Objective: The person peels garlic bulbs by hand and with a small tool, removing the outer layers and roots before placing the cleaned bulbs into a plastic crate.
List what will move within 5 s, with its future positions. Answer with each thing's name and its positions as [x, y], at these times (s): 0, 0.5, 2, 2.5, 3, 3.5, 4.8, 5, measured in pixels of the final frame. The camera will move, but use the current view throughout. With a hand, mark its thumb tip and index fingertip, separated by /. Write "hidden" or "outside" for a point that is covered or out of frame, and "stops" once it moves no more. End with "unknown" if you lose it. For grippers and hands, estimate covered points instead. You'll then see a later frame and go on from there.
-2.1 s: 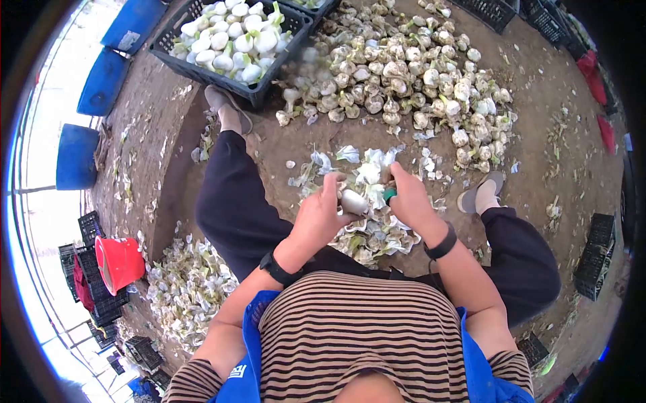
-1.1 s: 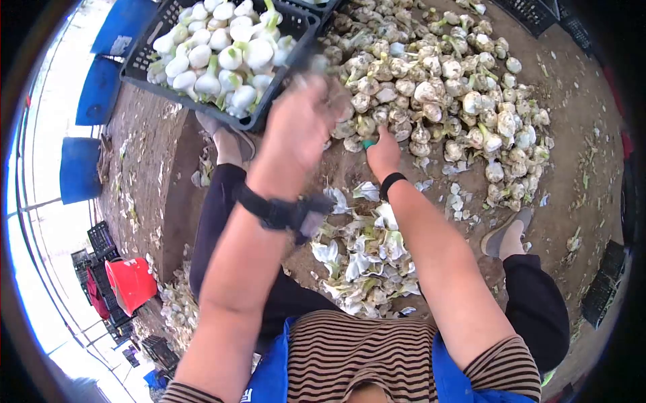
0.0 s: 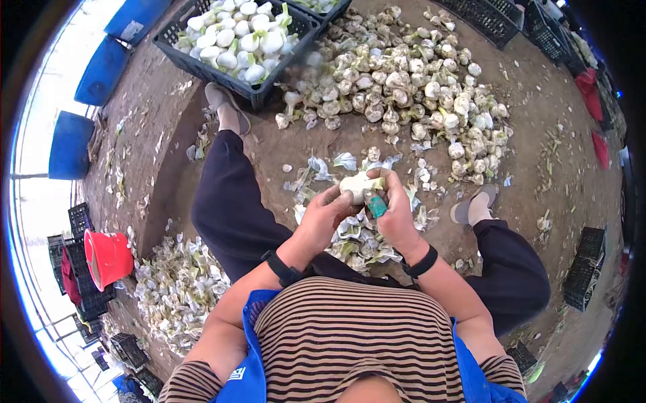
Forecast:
small peeling knife: [367, 193] [365, 187] [365, 189] [374, 190] [370, 192] [375, 190] [406, 165] [376, 191]
left hand: [350, 194]/[354, 184] [360, 199]/[349, 174] [354, 205]/[343, 175] [354, 201]/[345, 180] [356, 203]/[346, 176] [355, 194]/[358, 183] [340, 207]/[348, 178] [340, 196]/[339, 171]
right hand: [371, 194]/[370, 178] [365, 183]/[372, 172] [365, 188]/[364, 183] [376, 190]/[375, 181] [365, 193]/[361, 191] [370, 195]/[372, 183] [411, 161]/[409, 153] [377, 195]/[377, 181]

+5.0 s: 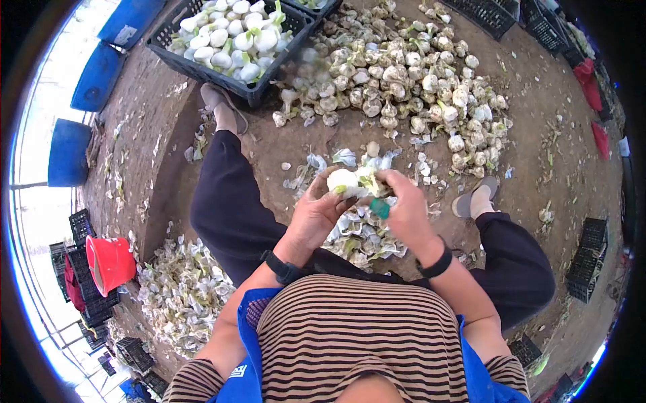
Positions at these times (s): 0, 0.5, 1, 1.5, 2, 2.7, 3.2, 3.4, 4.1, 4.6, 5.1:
garlic bulb with thin green stem: [343, 183] [346, 192] [344, 189] [345, 190] [354, 212] [356, 206] outside hidden hidden hidden hidden
small garlic bulb: [372, 148] [372, 148] [372, 148] [372, 148] [372, 148] [372, 148] [367, 160] [364, 167] [353, 191] [344, 185] [345, 187]
small peeling knife: [376, 187] [389, 179] [364, 194] [367, 187] [376, 182] [370, 194] [369, 193] [369, 192] [368, 190] [363, 187] [402, 173]
left hand: [339, 193]/[338, 168] [341, 201]/[342, 175] [341, 190]/[348, 180] [341, 190]/[345, 179] [357, 221]/[361, 201] [358, 223]/[358, 196] outside [317, 37]/[321, 40] [368, 213]/[346, 176] [351, 197]/[338, 173] [336, 189]/[348, 170]
right hand: [377, 191]/[376, 177] [389, 192]/[390, 162] [370, 194]/[367, 187] [377, 189]/[372, 173] [391, 181]/[384, 170] [384, 196]/[380, 189] [378, 155]/[373, 143] [371, 148]/[370, 140] [363, 189]/[362, 188] [358, 184]/[357, 178] [396, 179]/[404, 168]

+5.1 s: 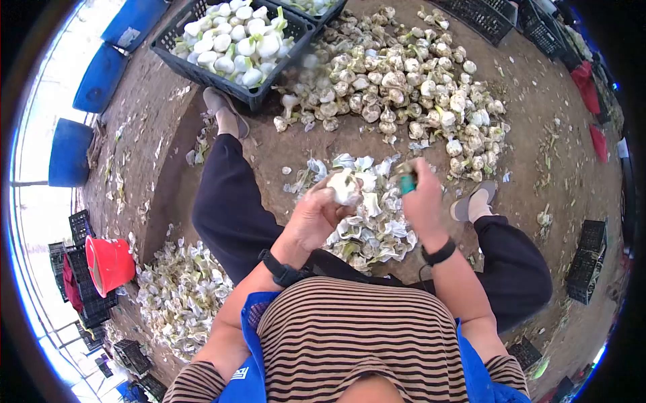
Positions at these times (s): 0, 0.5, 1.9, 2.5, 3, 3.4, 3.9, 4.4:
small garlic bulb: [344, 188] [353, 182] [415, 231] [380, 238] [382, 239] [383, 237] [362, 228] [366, 235]
small peeling knife: [400, 175] [367, 188] hidden [424, 230] [395, 257] [409, 240] [382, 237] [400, 216]
left hand: [336, 191]/[347, 173] [354, 194]/[345, 166] [406, 241]/[408, 216] [369, 257]/[378, 219] [372, 250]/[381, 224] [370, 249]/[383, 221] [366, 241]/[368, 216] [369, 255]/[365, 212]
right hand: [394, 182]/[402, 171] [380, 194]/[374, 182] [435, 261]/[439, 254] [434, 237]/[428, 226] [403, 259]/[398, 251] [411, 237]/[411, 230] [395, 235]/[390, 227] [410, 218]/[406, 208]

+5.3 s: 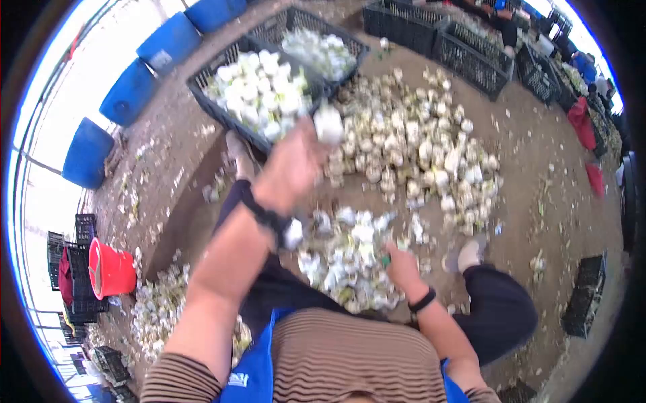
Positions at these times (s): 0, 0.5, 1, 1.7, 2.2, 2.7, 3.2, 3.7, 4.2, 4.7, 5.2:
round garlic bulb: hidden hidden hidden hidden hidden hidden hidden hidden hidden [369, 205] [346, 250]
small peeling knife: [377, 258] [371, 255] [355, 269] [365, 266] hidden hidden hidden hidden [383, 209] [376, 211] [363, 258]
left hand: [332, 141]/[338, 136] [362, 257]/[369, 253] [342, 272]/[351, 269] [355, 268]/[364, 264] [344, 267]/[352, 262] [354, 288]/[364, 278] [355, 282]/[356, 279] [348, 250]/[354, 247] [340, 232]/[341, 236] [345, 232]/[344, 226] [337, 256]/[345, 233]
right hand: [389, 261]/[386, 248] [371, 259]/[374, 243] [350, 271]/[352, 256] [371, 259]/[351, 256] [356, 272]/[362, 247] [372, 284]/[384, 266] [395, 261]/[396, 254] [360, 250]/[361, 234] [386, 216]/[381, 206] [376, 211]/[368, 209] [364, 254]/[361, 250]

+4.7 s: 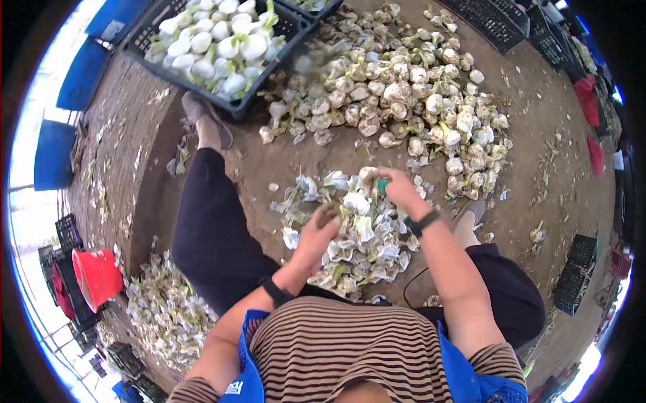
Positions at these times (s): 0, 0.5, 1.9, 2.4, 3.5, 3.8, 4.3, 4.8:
round garlic bulb: [368, 176] [347, 252] [341, 248] [338, 268] [342, 258] [348, 249] [181, 50] [215, 54]
small peeling knife: [376, 184] [370, 272] [361, 259] [396, 211] [376, 245] [367, 249] [372, 209] [370, 220]
left hand: [341, 221]/[338, 208] [338, 286]/[344, 240] [330, 271]/[340, 240] [316, 292]/[339, 253] [343, 289]/[342, 252] [346, 268]/[344, 237] [182, 85]/[199, 74] [305, 185]/[309, 179]
right hand: [377, 184]/[367, 181] [372, 271]/[367, 261] [358, 264]/[359, 261] [407, 229]/[408, 215] [391, 251]/[385, 241] [372, 256]/[364, 242] [375, 213]/[370, 208] [366, 130]/[379, 128]

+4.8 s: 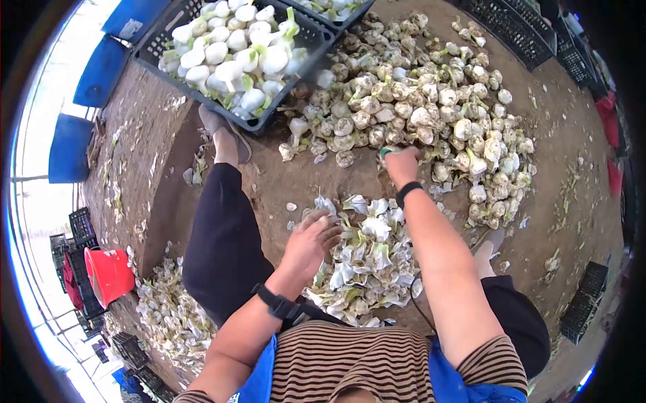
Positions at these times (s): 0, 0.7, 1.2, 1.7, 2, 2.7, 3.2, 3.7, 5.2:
large garlic bulb with thick green stem: [406, 144] [364, 291] [369, 288] [369, 312] [358, 295] [354, 300] [371, 334] [364, 288] hidden
small peeling knife: [388, 256] [382, 288] [391, 293] [418, 262] [388, 307] [373, 305] [399, 276] [401, 263] [376, 290]
left hand: [323, 220]/[328, 212] [368, 313]/[354, 282] [348, 275]/[377, 272] [358, 333]/[377, 291] [336, 284]/[360, 277] [338, 288]/[358, 278] [374, 352]/[376, 307] [365, 290]/[366, 265] [372, 328]/[351, 283]
right hand: [390, 156]/[404, 153] [376, 289]/[384, 272] [388, 296]/[388, 283] [420, 267]/[423, 258] [381, 311]/[385, 284] [377, 308]/[380, 295] [407, 281]/[408, 276] [397, 269]/[395, 263] [374, 288]/[376, 272]

